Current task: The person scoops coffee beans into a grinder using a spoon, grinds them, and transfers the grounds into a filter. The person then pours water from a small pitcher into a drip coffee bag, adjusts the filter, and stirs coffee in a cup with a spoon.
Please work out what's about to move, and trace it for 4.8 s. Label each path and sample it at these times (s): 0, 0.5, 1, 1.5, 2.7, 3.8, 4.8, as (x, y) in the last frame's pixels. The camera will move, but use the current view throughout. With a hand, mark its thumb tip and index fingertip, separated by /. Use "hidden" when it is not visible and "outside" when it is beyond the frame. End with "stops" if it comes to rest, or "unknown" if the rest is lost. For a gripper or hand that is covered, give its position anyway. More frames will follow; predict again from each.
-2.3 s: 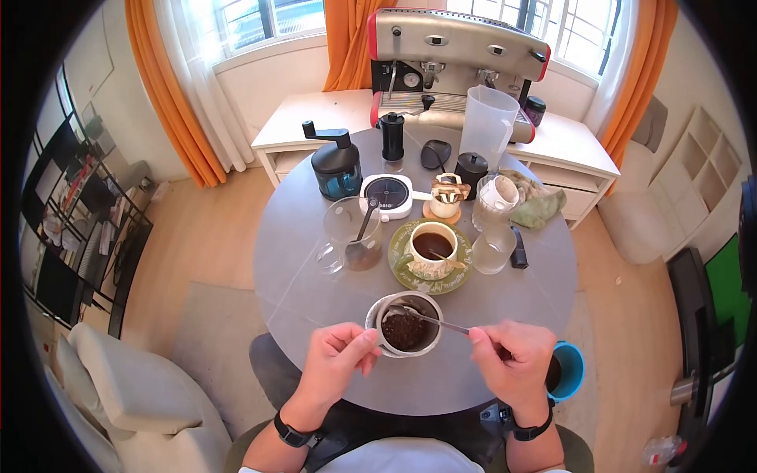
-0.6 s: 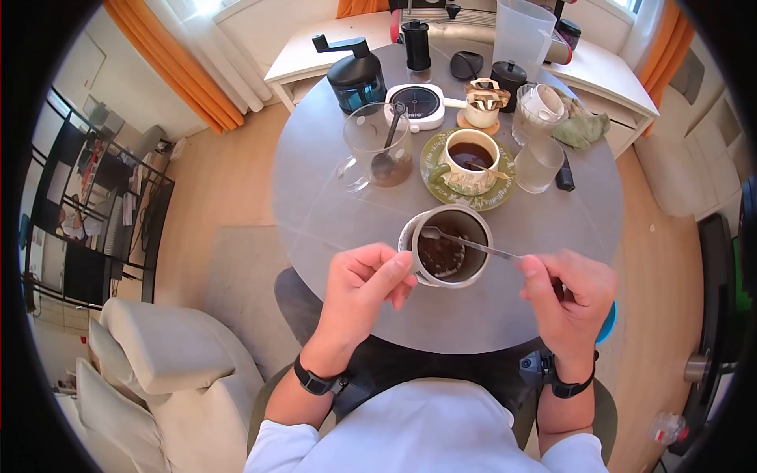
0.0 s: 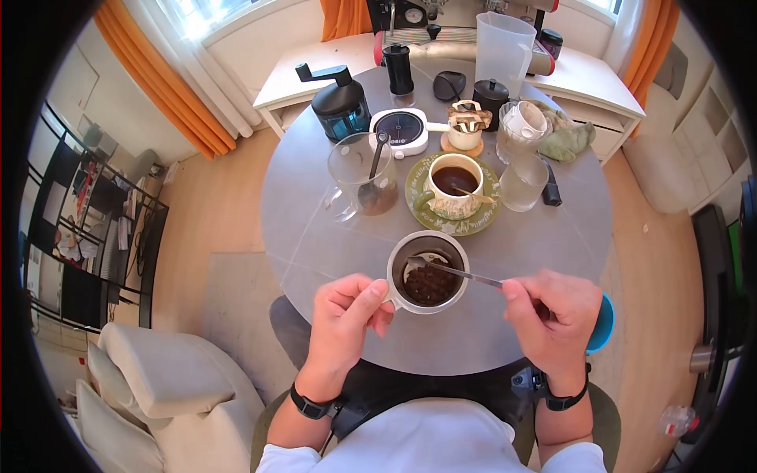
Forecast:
metal mesh filter: (428, 272) (427, 287) (380, 261) (399, 253) (395, 261) (400, 265) (404, 260)
long metal spoon: (468, 276) (515, 268) (490, 279) (479, 287) (487, 284) (494, 300) (483, 274)
left hand: (378, 282)/(387, 304) (376, 303)/(384, 319) (310, 279)/(327, 300) (337, 277)/(354, 299) (336, 280)/(353, 303) (343, 282)/(358, 305) (351, 266)/(357, 295)
right hand: (507, 286)/(510, 290) (573, 289)/(562, 296) (519, 287)/(522, 295) (508, 291)/(511, 298) (520, 293)/(521, 299) (537, 325)/(538, 333) (519, 239)/(519, 259)

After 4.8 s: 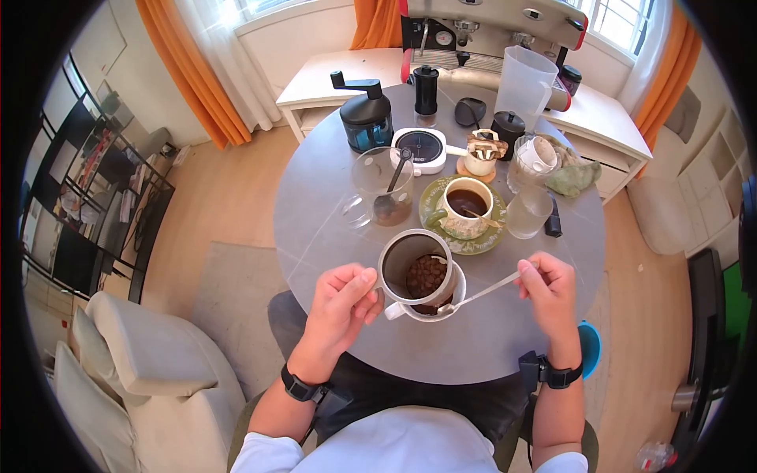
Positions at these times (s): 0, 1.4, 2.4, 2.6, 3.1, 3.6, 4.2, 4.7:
metal mesh filter: (418, 268) (416, 268) (404, 264) (402, 260) (406, 264) (408, 266) (406, 274) (410, 273)
long metal spoon: (485, 291) (495, 284) hidden hidden (471, 308) (481, 302) (599, 167) (590, 161)
left hand: (368, 268)/(370, 296) (368, 264)/(368, 292) (345, 273)/(357, 298) (346, 273)/(357, 296) (346, 274)/(360, 295) (350, 274)/(361, 295) (352, 280)/(359, 304) (361, 281)/(367, 301)
right hand: (521, 262)/(518, 280) (534, 242)/(532, 262) (497, 307)/(499, 303) (483, 325)/(488, 318) (489, 316)/(492, 315) (505, 306)/(505, 310) (635, 183)/(622, 191) (622, 184)/(614, 199)

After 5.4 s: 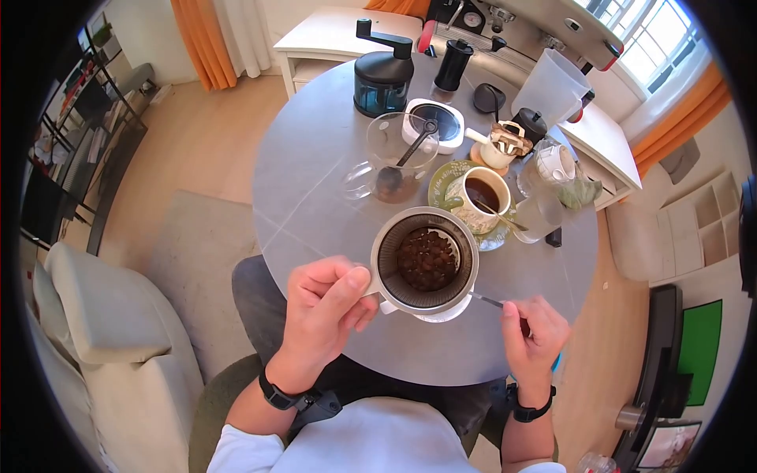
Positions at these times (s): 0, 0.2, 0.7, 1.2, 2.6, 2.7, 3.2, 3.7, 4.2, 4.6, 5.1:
metal mesh filter: (425, 260) (426, 263) (426, 264) (424, 267) (435, 268) (438, 269) (432, 265) (432, 266) (433, 268) (432, 268) (426, 266)
long metal spoon: (487, 300) (486, 302) (494, 300) (619, 224) (509, 304) (510, 304) (490, 309) (488, 304) (487, 305) (490, 304) (501, 293)
left hand: (355, 270)/(364, 295) (357, 271)/(366, 295) (360, 271)/(366, 297) (359, 268)/(361, 295) (368, 275)/(377, 300) (372, 275)/(379, 299) (366, 273)/(370, 299) (365, 271)/(372, 298) (365, 272)/(377, 297) (365, 273)/(374, 299) (358, 271)/(364, 300)
right hand: (505, 306)/(509, 310) (503, 305)/(505, 310) (513, 305)/(513, 311) (645, 240)/(632, 245) (532, 313)/(532, 315) (533, 313)/(531, 315) (506, 311)/(507, 314) (510, 309)/(510, 313) (507, 306)/(507, 315) (508, 306)/(511, 313) (540, 292)/(526, 304)

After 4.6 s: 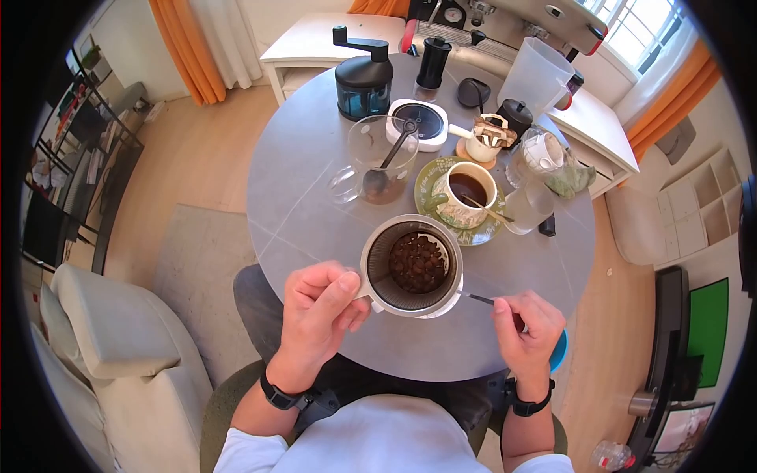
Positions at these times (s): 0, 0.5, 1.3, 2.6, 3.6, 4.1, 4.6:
metal mesh filter: (412, 265) (404, 265) (416, 272) (438, 285) (360, 108) stops
long metal spoon: (479, 298) (490, 287) (613, 188) (466, 296) (478, 214) (471, 220) (467, 225)
left hand: (346, 273)/(357, 298) (339, 272)/(348, 299) (360, 275)/(363, 303) (386, 294)/(393, 313) (361, 146)/(346, 160) (358, 149)/(344, 162) (359, 154)/(343, 167)
right hand: (498, 299)/(501, 306) (531, 283)/(519, 296) (638, 208)/(626, 211) (512, 313)/(522, 320) (537, 222)/(526, 242) (531, 227)/(518, 247) (527, 229)/(514, 247)

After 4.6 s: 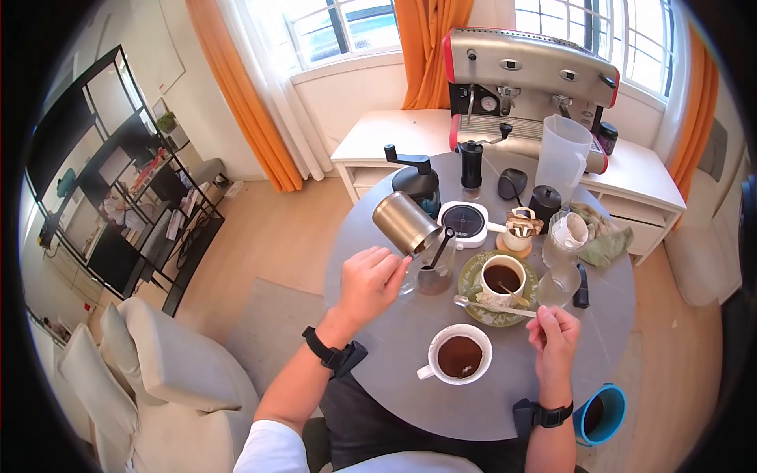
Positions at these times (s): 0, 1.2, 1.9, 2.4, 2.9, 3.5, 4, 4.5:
metal mesh filter: (407, 222) (439, 293) (462, 349) (464, 348) (380, 350) (407, 218) stops
long metal spoon: (499, 309) (543, 303) (494, 356) (473, 356) (392, 357) (448, 211) stops
white mug: (459, 355) (459, 355) (459, 355) (459, 355) (385, 349) (380, 251) (410, 236) (410, 236)
left hand: (406, 260)/(394, 270) (392, 304)/(398, 324) (431, 350)/(427, 367) (429, 369)/(431, 375) (350, 371)/(357, 373) (354, 258)/(356, 270) (383, 247)/(384, 258) (371, 247)/(374, 251)
right hand: (543, 308)/(532, 324) (593, 310)/(580, 331) (517, 361)/(523, 373) (548, 329)/(539, 353) (553, 330)/(544, 351) (551, 330)/(542, 349) (548, 328)/(542, 346) (588, 319)/(591, 310)

